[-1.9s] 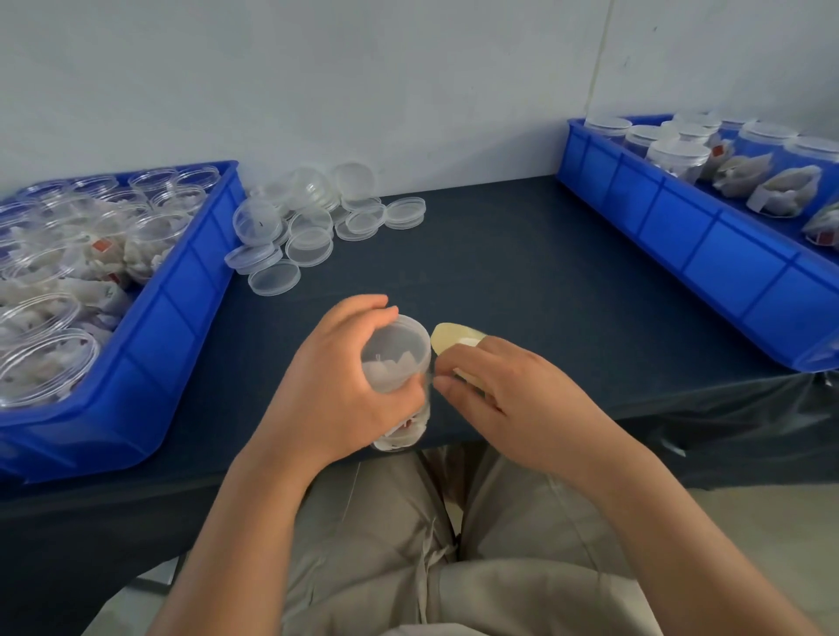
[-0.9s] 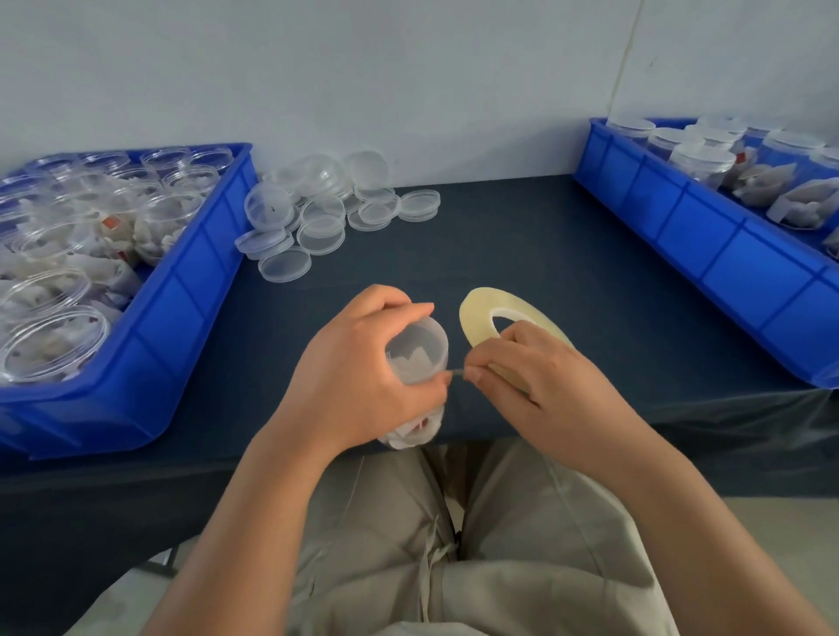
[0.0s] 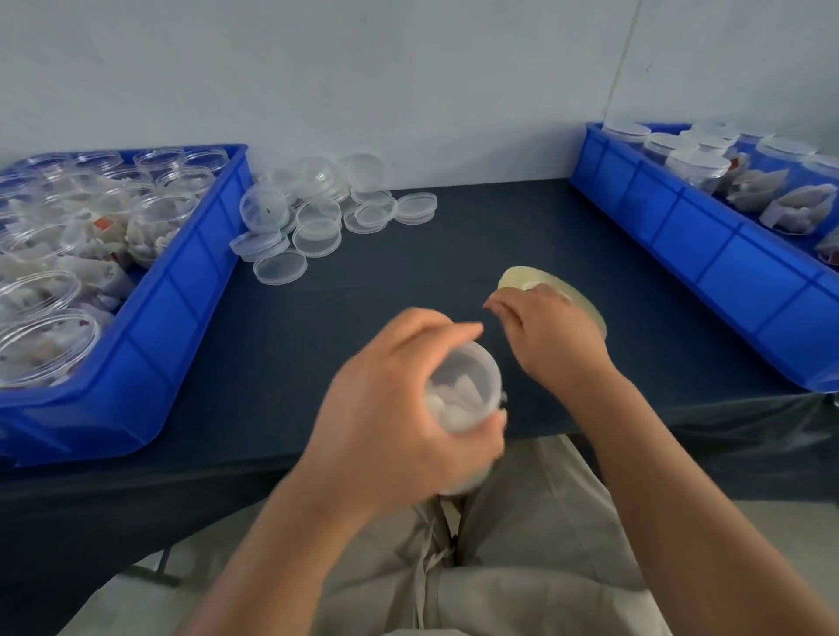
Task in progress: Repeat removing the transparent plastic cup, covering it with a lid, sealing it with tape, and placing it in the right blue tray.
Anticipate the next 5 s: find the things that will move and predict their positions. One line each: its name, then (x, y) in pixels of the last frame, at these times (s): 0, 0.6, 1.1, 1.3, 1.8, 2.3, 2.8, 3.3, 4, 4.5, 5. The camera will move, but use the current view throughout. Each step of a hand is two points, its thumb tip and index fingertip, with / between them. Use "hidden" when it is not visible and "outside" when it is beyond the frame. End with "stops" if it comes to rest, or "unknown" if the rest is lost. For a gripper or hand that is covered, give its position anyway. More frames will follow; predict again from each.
lidded clear plastic cup of tea bags: (461, 409) (439, 416) (442, 431) (434, 429) (436, 399) (596, 213) (752, 175) (738, 176) hidden hidden hidden
yellowish tape roll: (553, 302) (513, 343) stops
left hand: (503, 418)/(483, 331) (435, 326)/(427, 291) (434, 321)/(421, 293) (443, 320)/(419, 293) (436, 313)/(420, 279) (413, 309)/(410, 247) (426, 360)/(425, 318) (398, 336)/(407, 311) (399, 360)/(416, 346) (371, 352)/(337, 394) (81, 313)/(65, 369)
right hand: (503, 301)/(491, 304) (453, 334)/(430, 302) (440, 358)/(417, 303) (447, 352)/(421, 306) (392, 416)/(416, 311) (553, 244)/(575, 203) (711, 182)/(788, 141) (695, 158)/(717, 185) (660, 87)/(646, 107) (372, 372)/(403, 396) (377, 368)/(415, 396)

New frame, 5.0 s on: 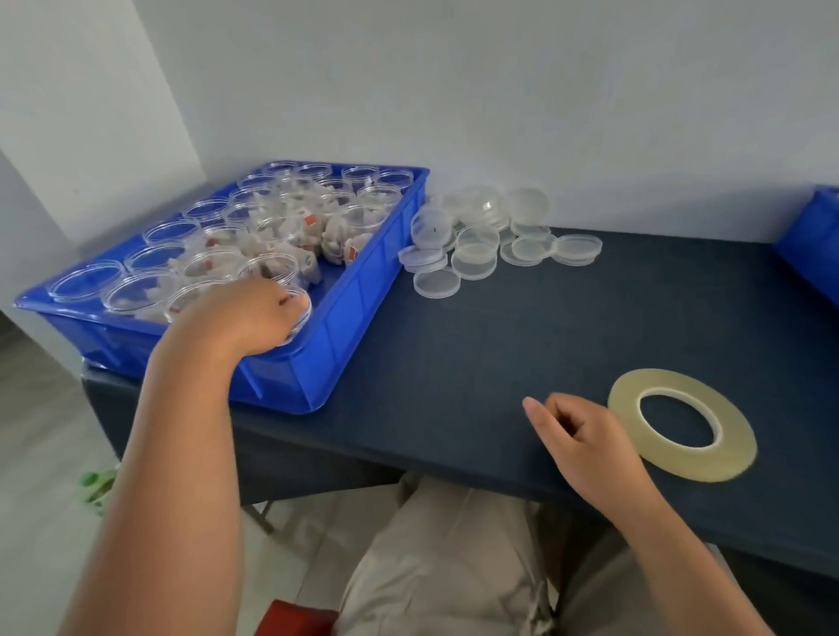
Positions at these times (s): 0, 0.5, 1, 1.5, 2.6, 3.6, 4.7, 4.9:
clear plastic cup of red-tagged tea bags: (278, 321) (276, 306) (449, 303) (551, 364) (558, 366) (571, 373) (568, 386) (569, 383)
translucent round plastic lid: (437, 282) (437, 282) (437, 282) (438, 281) (457, 347) (553, 332) (544, 353) (561, 351)
left hand: (302, 292)/(279, 333) (266, 284)/(282, 314) (445, 249)/(445, 273) (469, 294)/(460, 281) (491, 359)/(468, 316) (620, 385)/(571, 340) (528, 392)/(556, 303) (591, 348)/(548, 297)
right hand: (528, 405)/(560, 444) (529, 404)/(561, 446) (513, 418)/(538, 359) (512, 414)/(563, 356) (509, 413)/(564, 346) (526, 412)/(527, 377) (506, 413)/(543, 355) (502, 417)/(541, 359)

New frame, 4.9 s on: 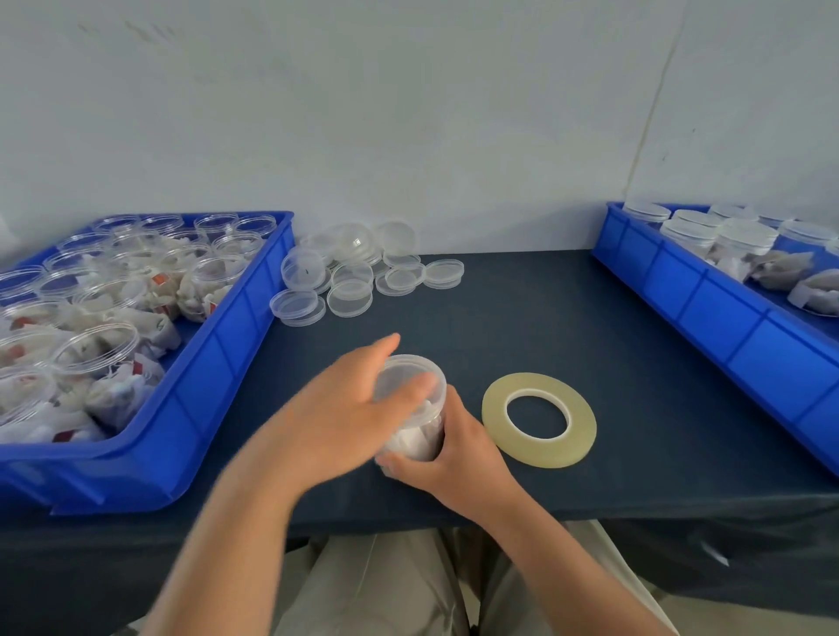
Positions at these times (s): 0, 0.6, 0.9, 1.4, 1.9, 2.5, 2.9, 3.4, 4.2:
yellowish tape roll: (539, 418) (539, 418) (539, 418) (539, 418) (546, 429) (544, 430) (529, 438) (533, 437) (571, 439)
clear plastic cup of red-tagged tea bags: (412, 417) (429, 417) (427, 418) (418, 431) (427, 415) stops
left hand: (430, 378)/(403, 330) (473, 392)/(451, 378) (466, 391)/(430, 358) (451, 409)/(441, 369) (470, 421)/(452, 355) (494, 411)/(493, 399) (507, 430)/(507, 430) (468, 405)/(472, 410) (493, 455)/(497, 443)
right hand: (379, 455)/(409, 389) (380, 453)/(400, 399) (399, 451)/(410, 420) (381, 465)/(407, 395) (526, 461)/(539, 456) (518, 497)/(538, 463) (509, 491)/(525, 418) (522, 449)/(501, 444) (506, 466)/(492, 447)

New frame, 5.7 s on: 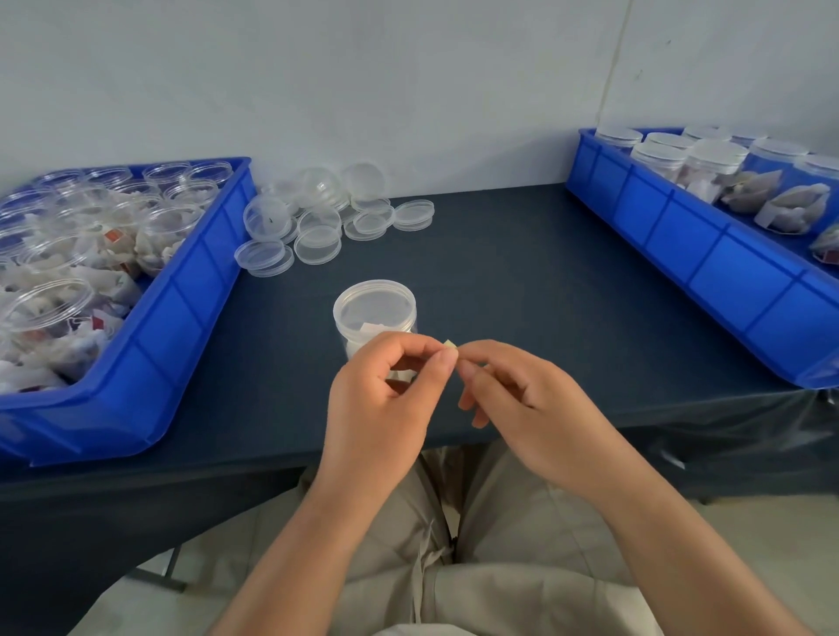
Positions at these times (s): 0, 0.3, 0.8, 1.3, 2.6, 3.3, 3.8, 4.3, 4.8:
yellowish tape roll: (455, 350) (461, 350) (482, 367) (493, 361) (484, 364) (509, 356) (475, 371) (474, 359) (501, 354)
clear plastic cup of red-tagged tea bags: (378, 334) (378, 334) (403, 374) (419, 370) (409, 422) (433, 400) (394, 388) (403, 429) (422, 386)
translucent round plastic lid: (375, 308) (375, 308) (412, 320) (425, 328) (421, 353) (443, 341) (396, 331) (421, 358) (428, 339)
left hand: (444, 355)/(447, 359) (404, 341)/(409, 336) (410, 334)/(383, 286) (470, 366)/(413, 292) (408, 353)/(418, 348) (419, 336)/(422, 309) (398, 325)/(373, 293) (390, 334)/(419, 345) (435, 343)/(414, 304)
right hand: (466, 366)/(439, 367) (473, 357)/(451, 366) (467, 369)/(453, 378) (471, 363)/(454, 375) (482, 360)/(466, 349) (473, 353)/(469, 330) (468, 374)/(456, 334) (469, 360)/(450, 340) (463, 364)/(458, 319)

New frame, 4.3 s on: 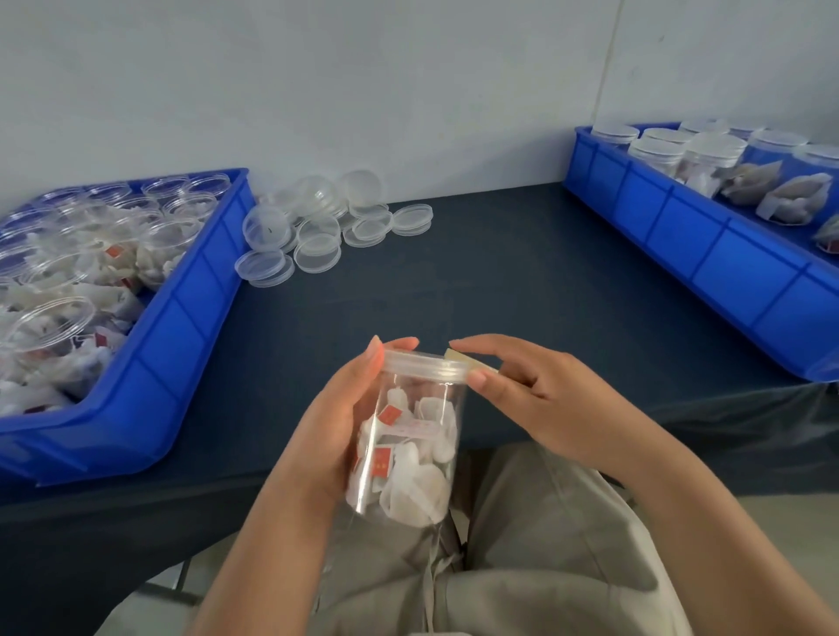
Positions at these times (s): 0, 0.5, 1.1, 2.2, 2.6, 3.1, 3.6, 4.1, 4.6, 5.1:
yellowish tape roll: (477, 366) (505, 360) (497, 360) (486, 372) (501, 379) (501, 376) (479, 368) (482, 367) (484, 345) (478, 347)
clear plastic cup of red-tagged tea bags: (408, 439) (425, 395) (403, 434) (412, 401) (380, 415) (409, 444) (416, 391) (410, 389) (408, 409) (406, 400)
translucent round plastic lid: (423, 366) (430, 347) (410, 360) (410, 350) (378, 349) (421, 373) (415, 353) (408, 346) (411, 355) (404, 353)
left hand: (391, 344)/(421, 353) (438, 351)/(415, 311) (386, 350)/(394, 334) (444, 369)/(391, 315) (371, 340)/(374, 317) (389, 350)/(431, 356) (454, 393)/(409, 316) (449, 385)/(401, 301) (427, 383)/(399, 295) (458, 388)/(391, 287)
right hand: (472, 367)/(453, 347) (466, 372)/(460, 325) (489, 380)/(476, 345) (448, 386)/(451, 334) (484, 387)/(469, 347) (480, 375)/(461, 361) (470, 371)/(448, 345) (475, 375)/(454, 337) (475, 371)/(456, 372) (466, 373)/(449, 376)

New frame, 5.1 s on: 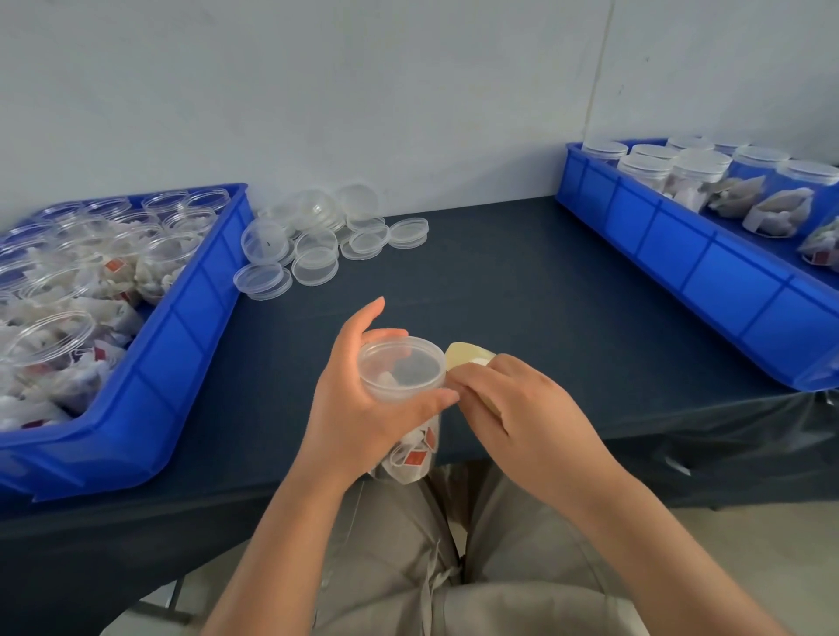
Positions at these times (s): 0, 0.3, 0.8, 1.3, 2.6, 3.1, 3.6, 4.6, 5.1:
yellowish tape roll: (473, 359) (480, 364) (519, 309) (513, 349) stops
clear plastic cup of red-tagged tea bags: (404, 412) (410, 396) (396, 424) (392, 434) (418, 457) (413, 434) (445, 415) (703, 194) (673, 187)
translucent round plastic lid: (401, 366) (410, 377) (379, 375) (373, 385) (402, 395) (409, 392) (446, 393) (704, 177) (668, 174)
left hand: (454, 399)/(388, 301) (459, 401)/(402, 328) (422, 398)/(358, 313) (413, 404)/(363, 334) (396, 379)/(394, 331) (369, 372)/(394, 335) (435, 385)/(412, 322) (344, 374)/(369, 384) (364, 402)/(382, 397)
right hand: (462, 385)/(445, 388) (474, 387)/(452, 388) (506, 333)/(489, 330) (452, 377)/(464, 343) (439, 401)/(421, 362) (418, 434)/(428, 347) (427, 480)/(440, 345) (672, 209)/(713, 201) (671, 158)/(704, 191)

